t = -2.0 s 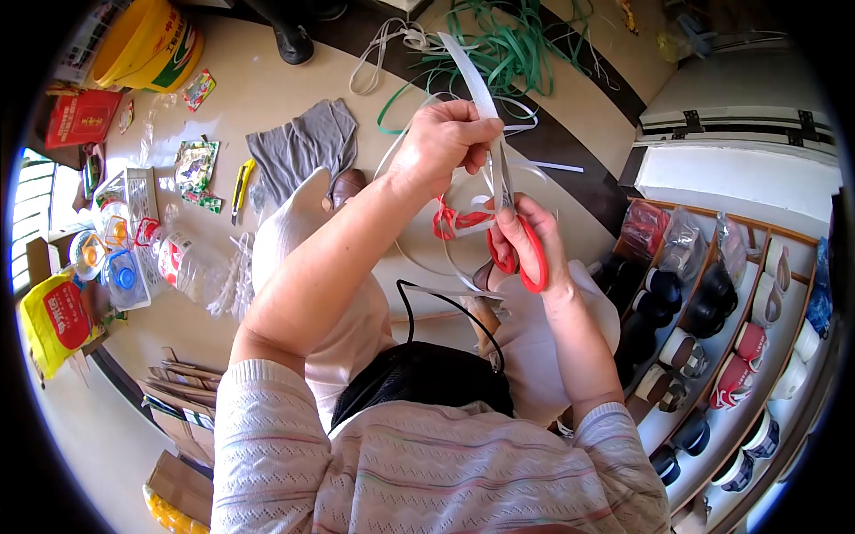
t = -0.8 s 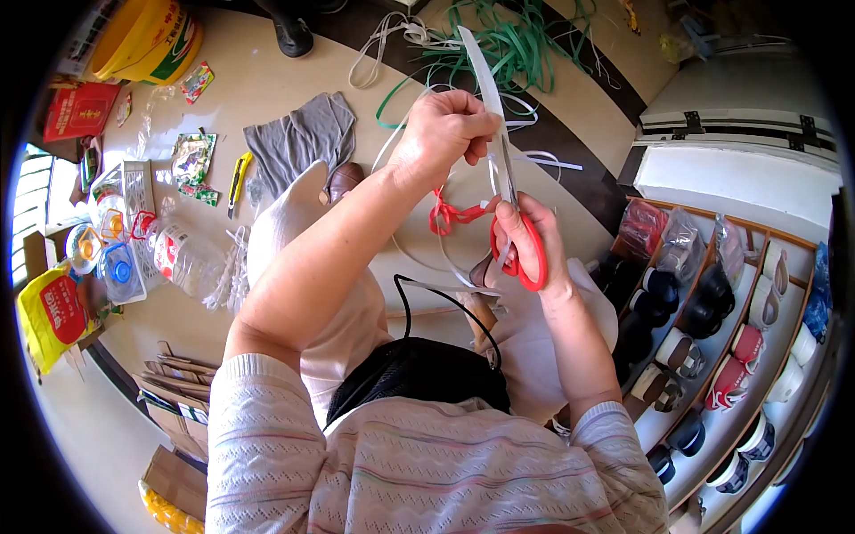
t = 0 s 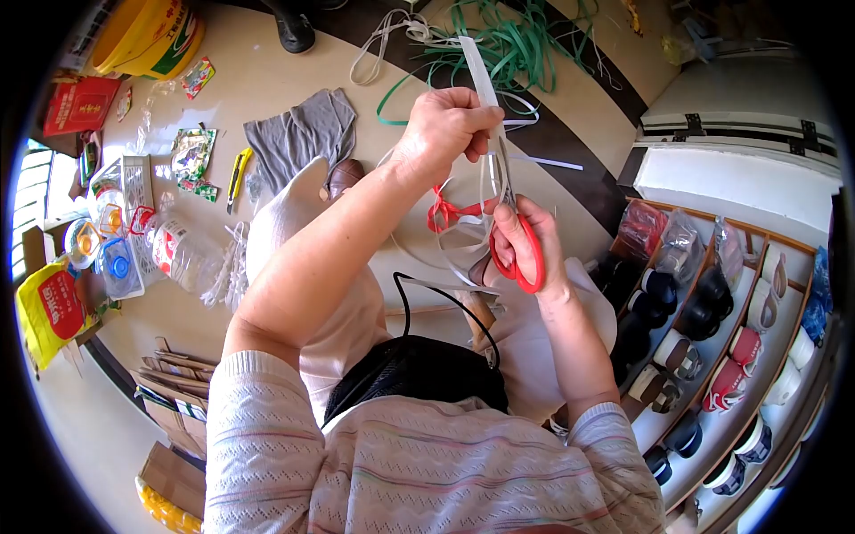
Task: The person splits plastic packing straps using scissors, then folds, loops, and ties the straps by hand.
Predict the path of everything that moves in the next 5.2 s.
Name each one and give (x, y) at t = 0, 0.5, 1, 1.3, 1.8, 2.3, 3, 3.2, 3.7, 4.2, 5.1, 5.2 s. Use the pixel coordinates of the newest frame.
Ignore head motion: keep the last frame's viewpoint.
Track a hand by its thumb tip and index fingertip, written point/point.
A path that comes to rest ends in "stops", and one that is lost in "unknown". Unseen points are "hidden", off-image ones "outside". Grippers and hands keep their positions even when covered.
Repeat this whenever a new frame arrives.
red-handled scissors: (512, 224) (512, 223) (514, 220) (514, 220) (518, 217) (520, 214) (526, 210) (527, 208) (527, 205) (681, 316) (675, 445) (673, 458)
white plastic packing strap: (490, 107) (493, 114) (501, 122) (500, 118) (509, 128) (517, 142) (520, 152) (521, 153) (513, 144) (482, 112) (393, 208) (400, 252)
left hand: (503, 109)/(491, 123) (501, 107)/(489, 119) (504, 123)/(495, 130) (503, 115)/(494, 125) (508, 132)/(500, 138) (516, 153)/(507, 155) (523, 164)/(513, 165) (519, 170)/(510, 168) (515, 138)/(508, 144) (478, 105)/(482, 110) (385, 220)/(387, 222) (388, 263)/(394, 257)
right hand: (499, 207)/(497, 226) (501, 206)/(499, 223) (506, 198)/(492, 210) (504, 203)/(504, 221) (510, 196)/(506, 214) (514, 192)/(501, 203) (523, 185)/(508, 204) (525, 180)/(508, 199) (519, 181)/(512, 196) (638, 268)/(663, 260) (680, 429)/(690, 421) (681, 440)/(697, 423)

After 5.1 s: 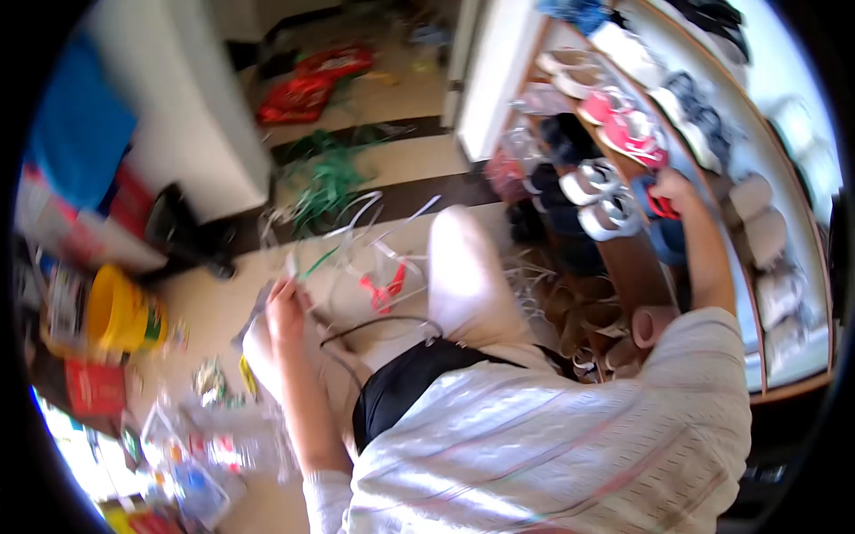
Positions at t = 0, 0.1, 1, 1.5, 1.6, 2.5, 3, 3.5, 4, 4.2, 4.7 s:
white plastic packing strap: (291, 270) (298, 276) (395, 248) (406, 195) (402, 203) (377, 258) (407, 177) (445, 175) (427, 258) (427, 254) (413, 250)
left hand: (293, 278)/(295, 278) (297, 284)/(300, 282) (357, 282)/(360, 265) (390, 227)/(394, 209) (378, 240)/(381, 225) (376, 169)/(366, 174) (387, 153)/(383, 127) (415, 225)/(435, 246) (415, 262)/(417, 255) (416, 263)/(415, 254) (390, 258)/(399, 251)
right hand: (656, 196)/(656, 184) (656, 194)/(649, 173) (457, 239)/(452, 251) (445, 201)/(419, 205) (468, 185)/(447, 196) (386, 260)/(390, 247) (397, 227)/(393, 223) (445, 170)/(440, 182) (450, 267)/(446, 247) (447, 250)/(445, 242) (438, 257)/(422, 244)

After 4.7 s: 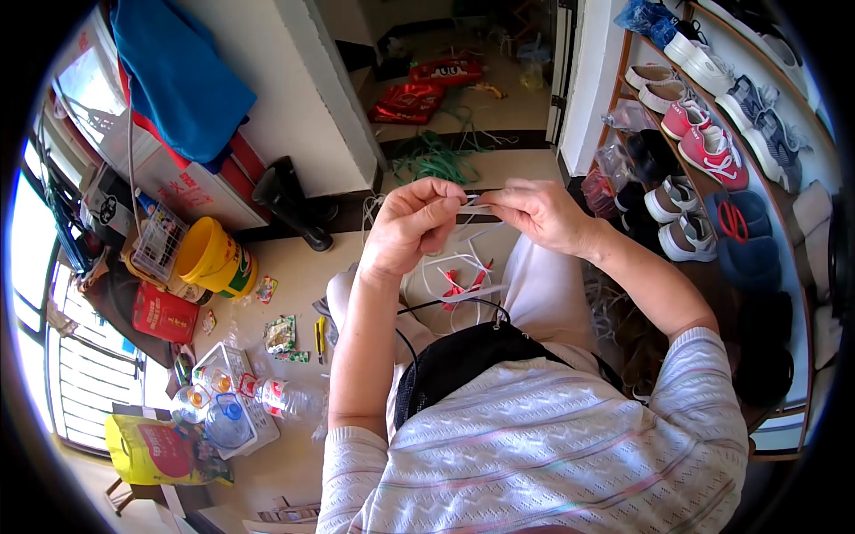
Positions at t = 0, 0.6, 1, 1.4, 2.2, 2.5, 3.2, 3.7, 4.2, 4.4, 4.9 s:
white plastic packing strap: (472, 202) (472, 195) (453, 219) (449, 209) (517, 112) (467, 165) (467, 192) (435, 148) (465, 90) (499, 78) (476, 145)
left hand: (450, 200)/(459, 198) (441, 183)/(442, 173) (422, 153)/(441, 152) (425, 138)/(446, 142) (509, 211)/(519, 222) (469, 223)/(464, 205) (443, 198)/(448, 175) (420, 105)/(431, 95) (423, 57)/(431, 52) (491, 147)/(499, 168) (462, 169)/(466, 196)
right hand: (494, 213)/(482, 201) (500, 211)/(491, 196) (464, 225)/(458, 221) (453, 213)/(450, 238) (509, 130)/(493, 151) (483, 175)/(493, 176) (490, 207)/(501, 228) (436, 177)/(444, 176) (466, 61)/(458, 98) (504, 53)/(489, 82) (543, 86)/(520, 93)

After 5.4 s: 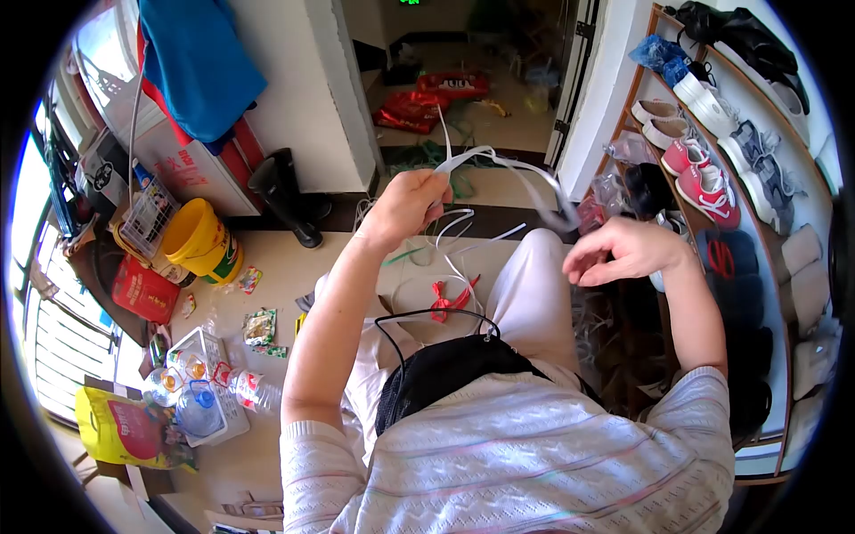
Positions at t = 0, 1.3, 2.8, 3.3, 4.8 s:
white plastic packing strap: (481, 155) (486, 169) (524, 221) (511, 227) (490, 281)
left hand: (445, 176)/(445, 200) (439, 186)/(451, 206) (534, 253)/(532, 265) (500, 255)/(479, 271) (480, 214)/(479, 220)
right hand: (582, 281)/(570, 273) (525, 217)/(518, 200) (549, 130)/(531, 133) (530, 162)/(531, 110) (516, 288)/(519, 281)

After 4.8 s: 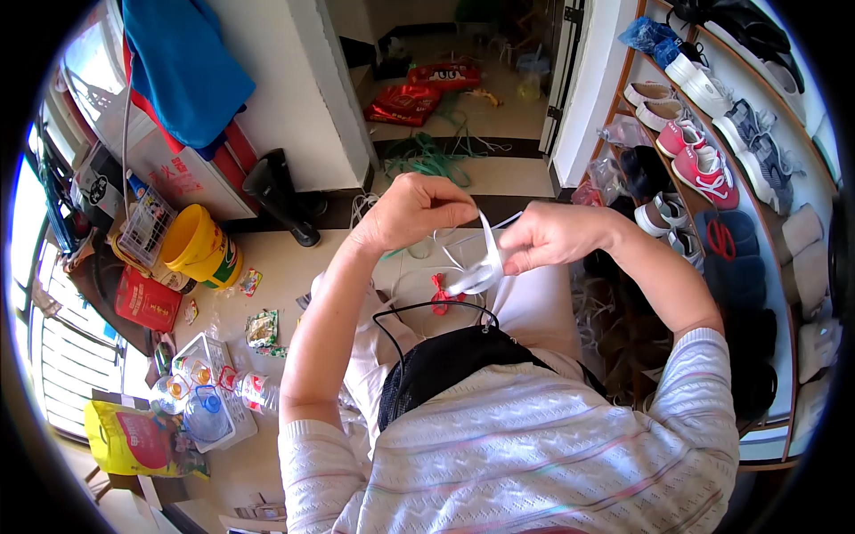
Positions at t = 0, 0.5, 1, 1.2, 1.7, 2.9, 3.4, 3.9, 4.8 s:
white plastic packing strap: (484, 271) (475, 215) (486, 148) (493, 196) (485, 169) (503, 165) (499, 155) (486, 205) (493, 210)
left hand: (470, 204)/(470, 210) (465, 175)/(474, 182) (484, 186)/(495, 193) (489, 220)/(489, 208) (501, 224)/(505, 211) (506, 242)/(509, 238) (488, 258)/(486, 256) (489, 198)/(496, 208) (497, 236)/(505, 232)
right hand: (511, 277)/(513, 270) (515, 218)/(518, 228) (510, 166)/(511, 183) (501, 207)/(510, 197) (497, 175)/(519, 173) (531, 184)/(535, 191) (514, 173)/(520, 186) (518, 211)/(519, 215) (531, 215)/(535, 227)

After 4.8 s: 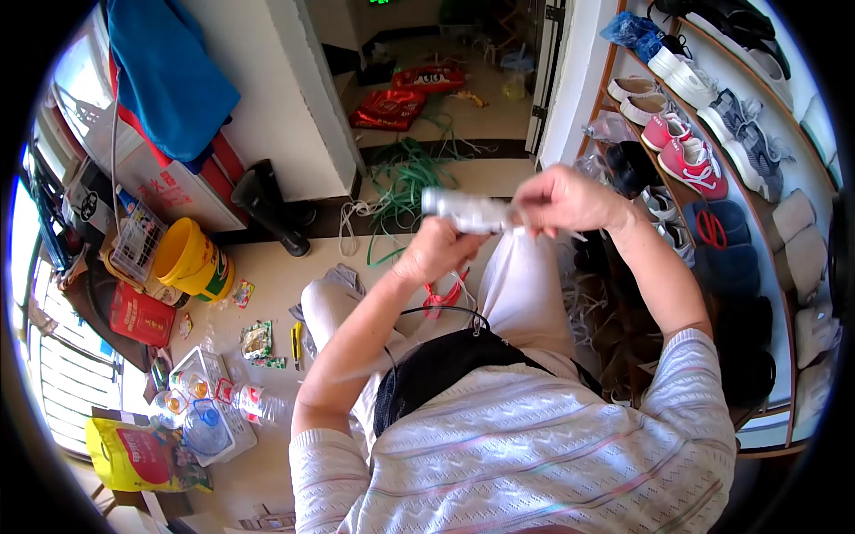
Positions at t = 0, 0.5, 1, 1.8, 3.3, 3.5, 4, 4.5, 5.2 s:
white plastic packing strap: (477, 212) (467, 271) (496, 223) (483, 294) (472, 185) (469, 185) (466, 184) (463, 192) (460, 194)
left hand: (482, 239)/(490, 234) (484, 245)/(489, 231) (487, 241)/(481, 237) (488, 256)/(498, 256) (458, 227)/(457, 237) (453, 227)/(453, 241) (443, 232)/(439, 245) (440, 242)/(441, 251) (428, 243)/(436, 254)
right hand: (514, 216)/(519, 228) (501, 256)/(502, 254) (512, 216)/(510, 208) (511, 284)/(513, 285) (488, 204)/(477, 206) (488, 204)/(475, 210) (487, 206)/(469, 203) (487, 212)/(464, 211) (486, 216)/(467, 223)

